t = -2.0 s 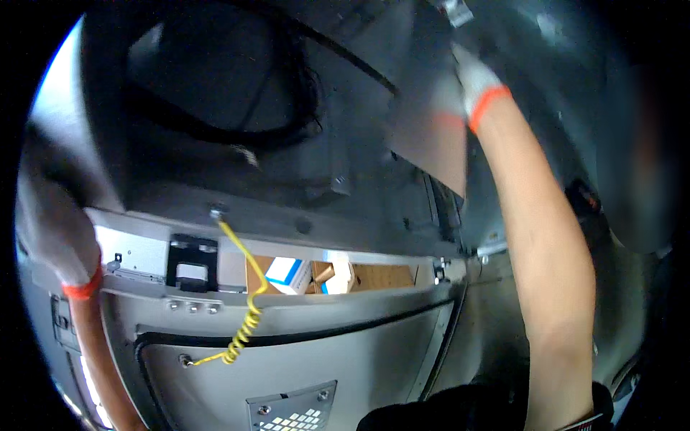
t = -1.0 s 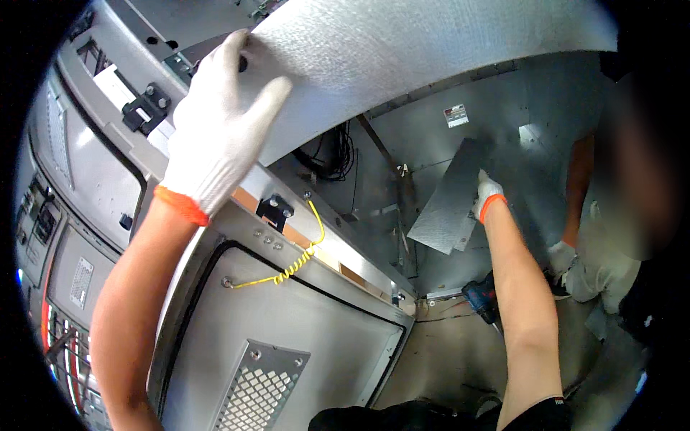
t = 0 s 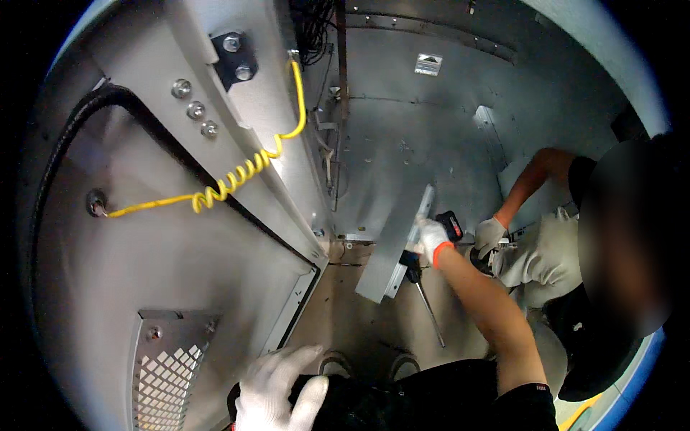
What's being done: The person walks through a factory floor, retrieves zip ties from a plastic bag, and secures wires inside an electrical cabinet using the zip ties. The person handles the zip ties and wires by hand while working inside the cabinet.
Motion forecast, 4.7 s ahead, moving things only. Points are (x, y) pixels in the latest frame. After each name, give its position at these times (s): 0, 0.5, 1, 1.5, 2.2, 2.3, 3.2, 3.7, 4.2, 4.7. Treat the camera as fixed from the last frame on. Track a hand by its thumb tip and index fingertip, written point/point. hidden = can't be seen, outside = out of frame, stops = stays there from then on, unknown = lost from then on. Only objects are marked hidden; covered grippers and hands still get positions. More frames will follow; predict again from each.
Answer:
bent sheet-metal cover plate: (396, 244) (345, 244) (349, 245) (354, 256) stops
left hand: (320, 381)/(314, 351) (313, 354)/(300, 330) (328, 353)/(307, 322) outside/(290, 414) unknown
right hand: (418, 214)/(411, 220) (364, 227)/(362, 228) (359, 231)/(358, 231) outside (400, 35)/(400, 18) (416, 31)/(419, 11) unknown

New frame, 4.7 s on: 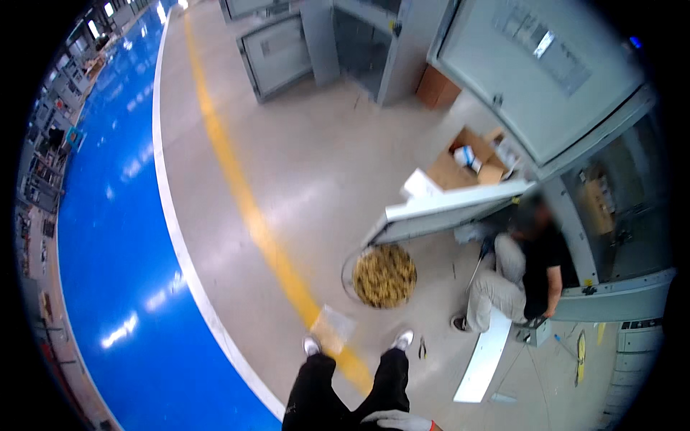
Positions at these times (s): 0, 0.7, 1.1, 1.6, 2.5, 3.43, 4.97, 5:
left hand: outside/(257, 430) (165, 230)/(167, 231) (168, 272)/(173, 284) (161, 47)/(170, 45) (171, 7)/(175, 2) (152, 57)/(152, 62) outside outside
right hand: (376, 424)/(364, 422) (201, 226)/(203, 242) (190, 116)/(187, 127) (193, 40)/(194, 49) (168, 4)/(167, 4) (179, 12)/(182, 14) outside outside

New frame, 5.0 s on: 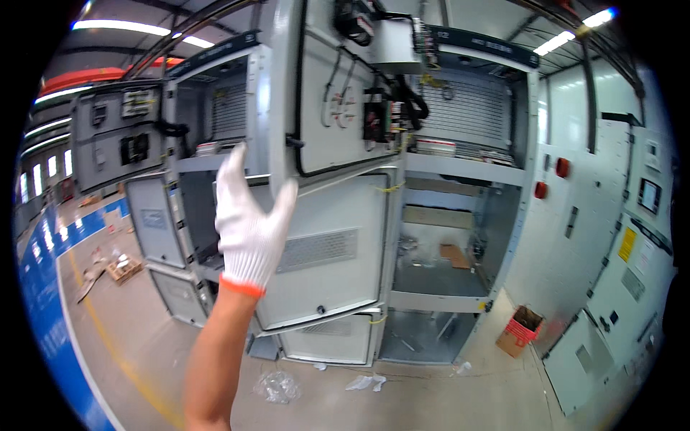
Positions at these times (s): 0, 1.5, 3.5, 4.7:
left hand: (282, 186)/(237, 147) outside outside outside
right hand: outside outside (425, 406)/(438, 390) (416, 415)/(429, 397)

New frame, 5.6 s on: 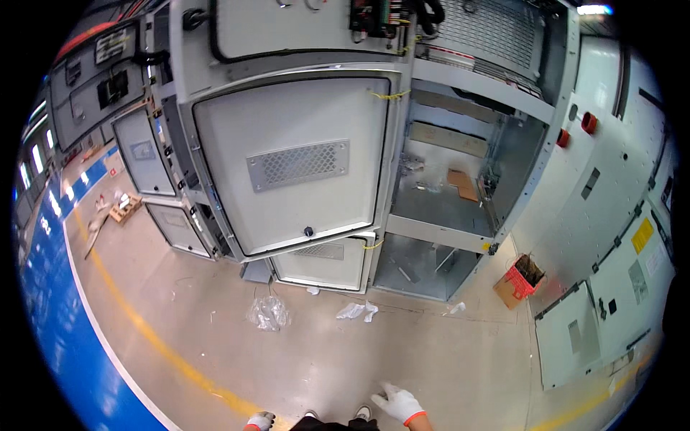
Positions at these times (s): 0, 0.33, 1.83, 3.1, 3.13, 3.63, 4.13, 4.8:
left hand: (269, 416)/(272, 419) (255, 412)/(258, 415) outside unknown
right hand: (369, 395)/(376, 384) (318, 390)/(325, 376) (114, 426)/(116, 423) unknown

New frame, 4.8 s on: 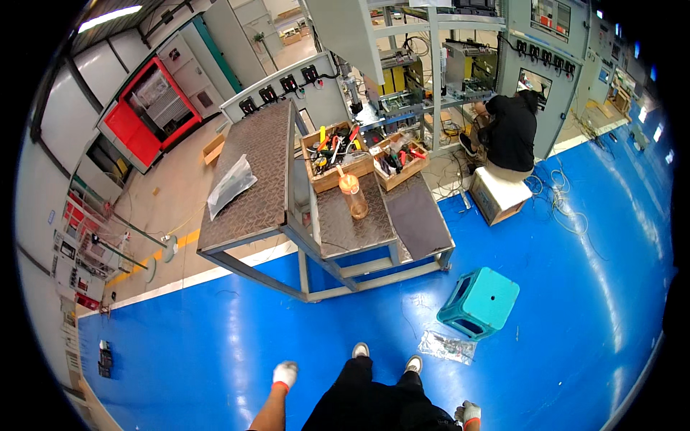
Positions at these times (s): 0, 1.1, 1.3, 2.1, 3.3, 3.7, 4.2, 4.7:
frosted plastic bag with green logo: (231, 185) (233, 168) (233, 167) (231, 184) (242, 267) (295, 282) (303, 270) (303, 270)
left hand: (289, 370)/(291, 368) (223, 197)/(218, 193) (219, 194)/(215, 195) (233, 221)/(246, 214) (236, 290)/(259, 289) (232, 267)/(243, 260) (221, 204)/(208, 194) (431, 348)/(433, 337)
right hand: (464, 402)/(464, 405) (422, 345)/(421, 349) (421, 344)/(419, 347) (381, 266)/(380, 263) (242, 309)/(258, 294) (292, 346)/(317, 330) (403, 398)/(411, 391) (440, 373)/(440, 375)

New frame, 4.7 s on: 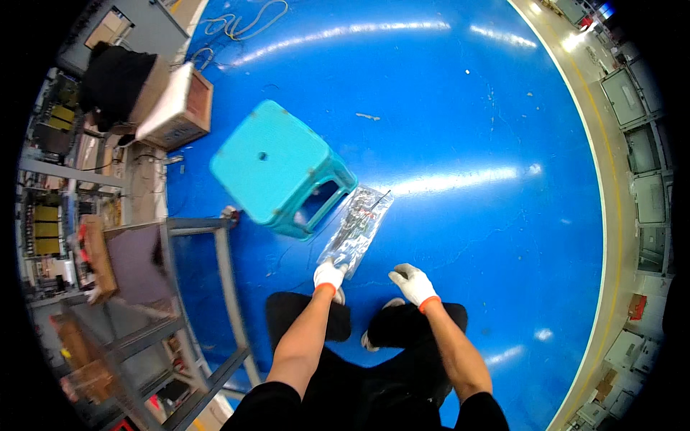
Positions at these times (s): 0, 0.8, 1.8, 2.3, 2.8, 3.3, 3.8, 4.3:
clear zip-tie bag with red and green print: (356, 231) (440, 258) hidden hidden hidden hidden hidden outside
bunch of black zip ties: (351, 227) (414, 243) hidden hidden hidden hidden hidden outside
left hand: (342, 266)/(326, 257) (406, 307)/(411, 285) unknown
right hand: (388, 275)/(394, 269) (463, 314)/(478, 287) unknown

